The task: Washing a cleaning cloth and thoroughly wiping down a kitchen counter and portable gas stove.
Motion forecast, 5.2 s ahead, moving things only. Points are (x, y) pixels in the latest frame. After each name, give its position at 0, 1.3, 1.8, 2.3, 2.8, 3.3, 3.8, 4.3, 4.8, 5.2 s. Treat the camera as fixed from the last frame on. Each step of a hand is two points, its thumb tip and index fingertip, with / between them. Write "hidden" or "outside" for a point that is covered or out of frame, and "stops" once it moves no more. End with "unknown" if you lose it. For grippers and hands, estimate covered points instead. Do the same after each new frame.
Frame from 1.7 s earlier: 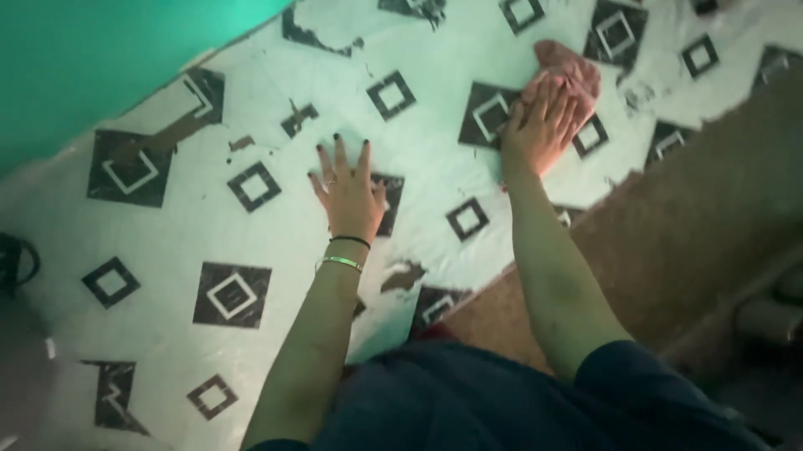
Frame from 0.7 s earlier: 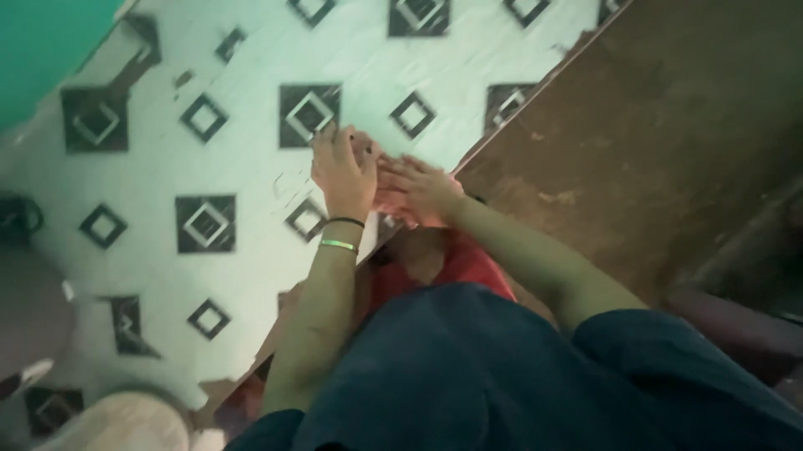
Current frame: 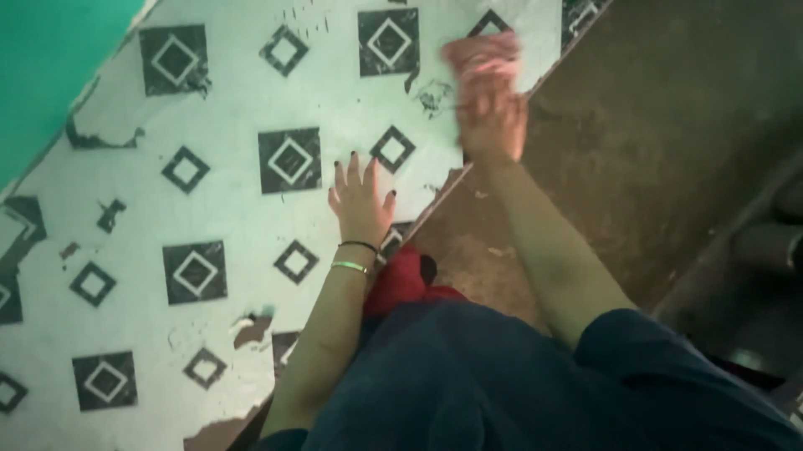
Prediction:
pink cleaning cloth: (484, 73) outside outside outside (553, 3) (698, 21) (498, 9) outside outside outside
left hand: (392, 198)/(373, 160) outside outside outside outside outside outside outside outside outside
right hand: (467, 110)/(478, 76) outside outside outside outside outside (503, 29)/outside outside outside outside

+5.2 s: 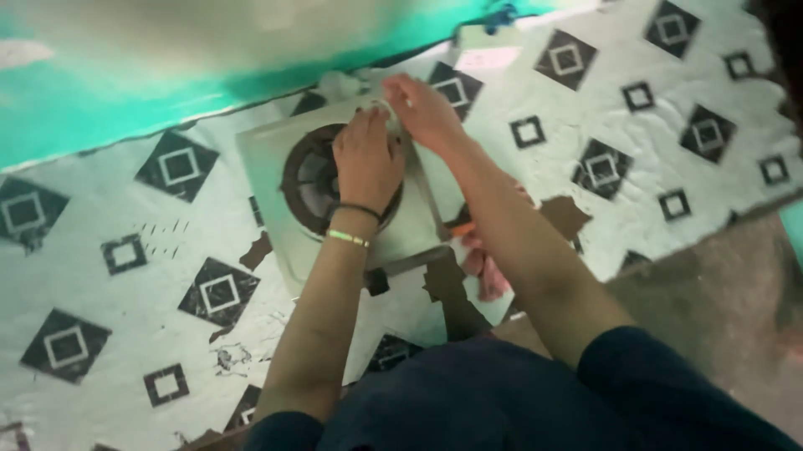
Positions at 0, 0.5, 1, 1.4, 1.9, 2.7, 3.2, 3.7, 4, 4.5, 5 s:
pink cleaning cloth: (489, 261) (489, 261) (489, 261) (489, 261) (499, 227) (443, 115) (625, 72) (750, 168) (651, 193) (443, 286) (262, 369)
left hand: (391, 144)/(384, 111) (306, 93)/(307, 95) (301, 104)/(316, 81) (302, 104)/(319, 80) (432, 98)/(417, 101) (498, 130)/(477, 103) (619, 116)/(614, 81) (645, 148)/(649, 113) (590, 219)/(590, 187) (432, 385)/(408, 368) (265, 446)/(225, 444)
right hand: (389, 95)/(388, 84) (325, 68)/(336, 74) (313, 75)/(342, 102) (325, 47)/(338, 75) (516, 194)/(522, 193) (475, 128)/(469, 98) (651, 63)/(658, 38) (762, 152)/(789, 138) (660, 188)/(680, 174) (450, 336)/(442, 314) (273, 445)/(242, 446)

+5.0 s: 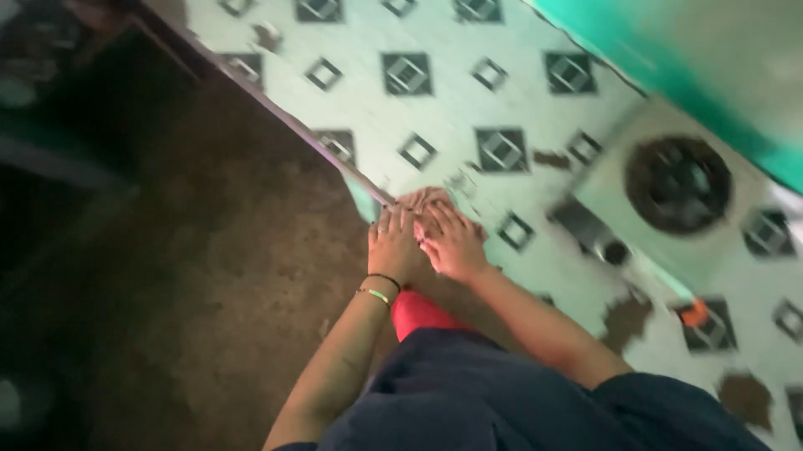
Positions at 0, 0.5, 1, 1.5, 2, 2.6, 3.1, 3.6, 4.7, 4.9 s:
pink cleaning cloth: (434, 213) (331, 139) (245, 58) (189, 10) outside outside stops
left hand: (420, 241)/(410, 209) (302, 145)/(287, 119) (165, 67)/(155, 47) outside outside outside outside outside outside outside
right hand: (423, 246)/(418, 222) (311, 140)/(294, 117) (196, 41)/(171, 10) outside outside outside outside outside outside outside

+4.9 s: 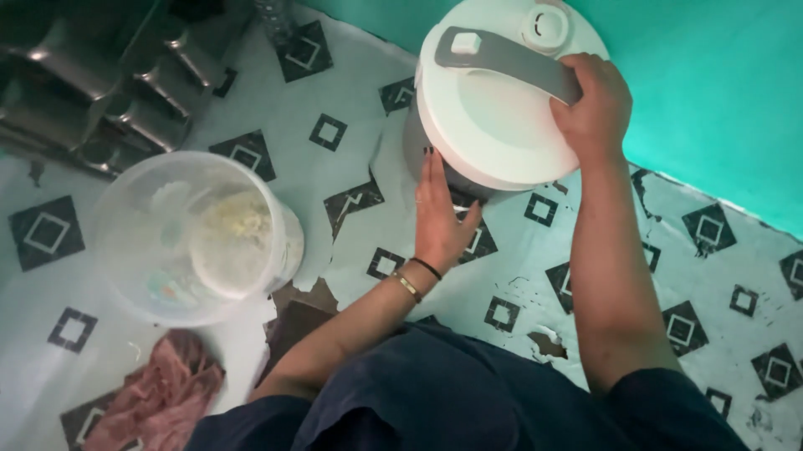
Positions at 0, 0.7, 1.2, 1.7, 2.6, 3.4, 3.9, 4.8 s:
clear water bottle with blue lid: (275, 19) (275, 19) outside (218, 9) outside outside outside outside
left hand: (477, 204)/(429, 150) (260, 42)/outside (245, 7)/outside (248, 72)/(201, 7) outside outside outside outside
right hand: (561, 91)/(565, 66) (273, 26)/outside outside (217, 27)/outside outside outside outside outside

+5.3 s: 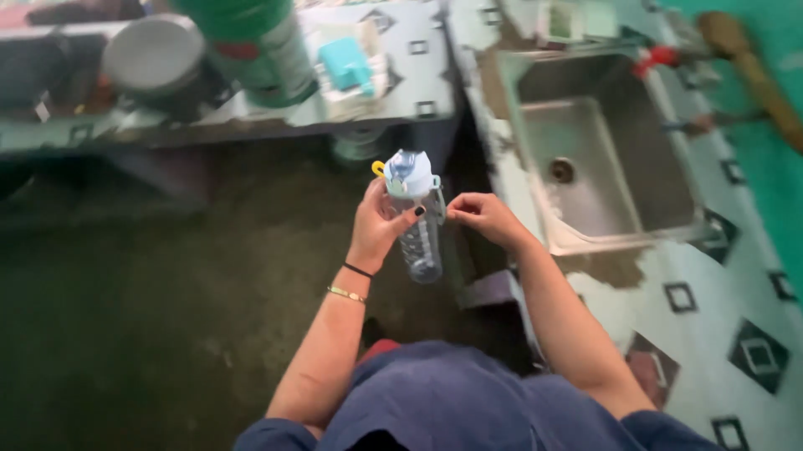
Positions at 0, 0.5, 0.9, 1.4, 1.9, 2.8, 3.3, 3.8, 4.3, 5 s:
clear water bottle with blue lid: (414, 210) (267, 155) (169, 94) (70, 35) outside outside outside outside outside hidden
yellow-handled knife: (399, 183) (285, 155) (222, 94) (185, 74) (193, 78) (133, 29) (152, 47) (172, 61) (172, 61) hidden
left hand: (419, 211)/(406, 176) (270, 152)/(252, 128) (194, 100)/(146, 85) (94, 42)/(40, 30) (87, 2)/outside outside (91, 1)/outside (123, 56)/(95, 43) (218, 102)/(220, 95) (387, 258)/(398, 255)
right hand: (448, 215)/(448, 216) (320, 159)/(321, 161) (254, 100)/(254, 103) (197, 77)/(197, 81) (196, 82)/(198, 84) (89, 19)/outside (117, 35)/(131, 11) (152, 68)/(167, 38) (222, 115)/(231, 106) (391, 265)/(403, 263)

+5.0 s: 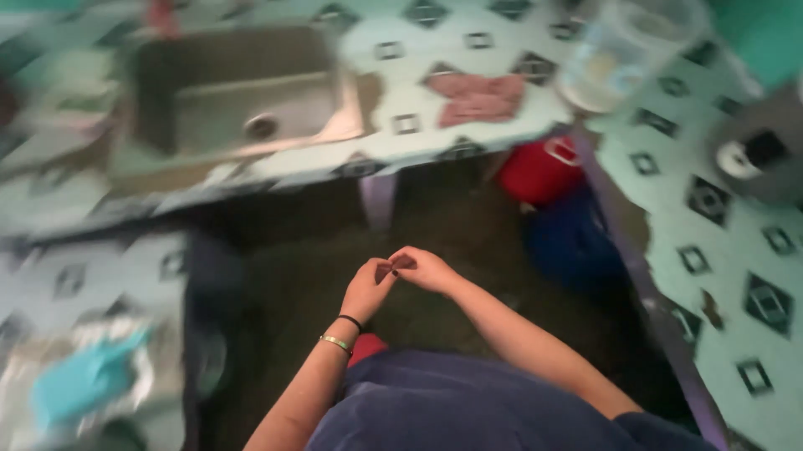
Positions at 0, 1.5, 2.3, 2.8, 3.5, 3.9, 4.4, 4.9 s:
clear plastic bucket with flower print: (621, 53) (696, 13) (628, 15) outside (471, 2) stops
pale yellow scrubbing sponge: hidden (633, 46) (585, 32) outside (541, 52) (567, 60) (673, 74) (689, 38)
left hand: (395, 274)/(388, 266) (638, 22)/(632, 11) (587, 9)/(578, 7) outside (515, 62)/(512, 59) (570, 82)/(563, 70) (629, 83)/(630, 64) (640, 78)/(639, 58)
right hand: (398, 272)/(392, 263) (615, 70)/(618, 51) (599, 6)/(586, 12) outside (536, 63)/(531, 48) (573, 73)/(568, 58) (663, 73)/(675, 67) (676, 41)/(691, 24)

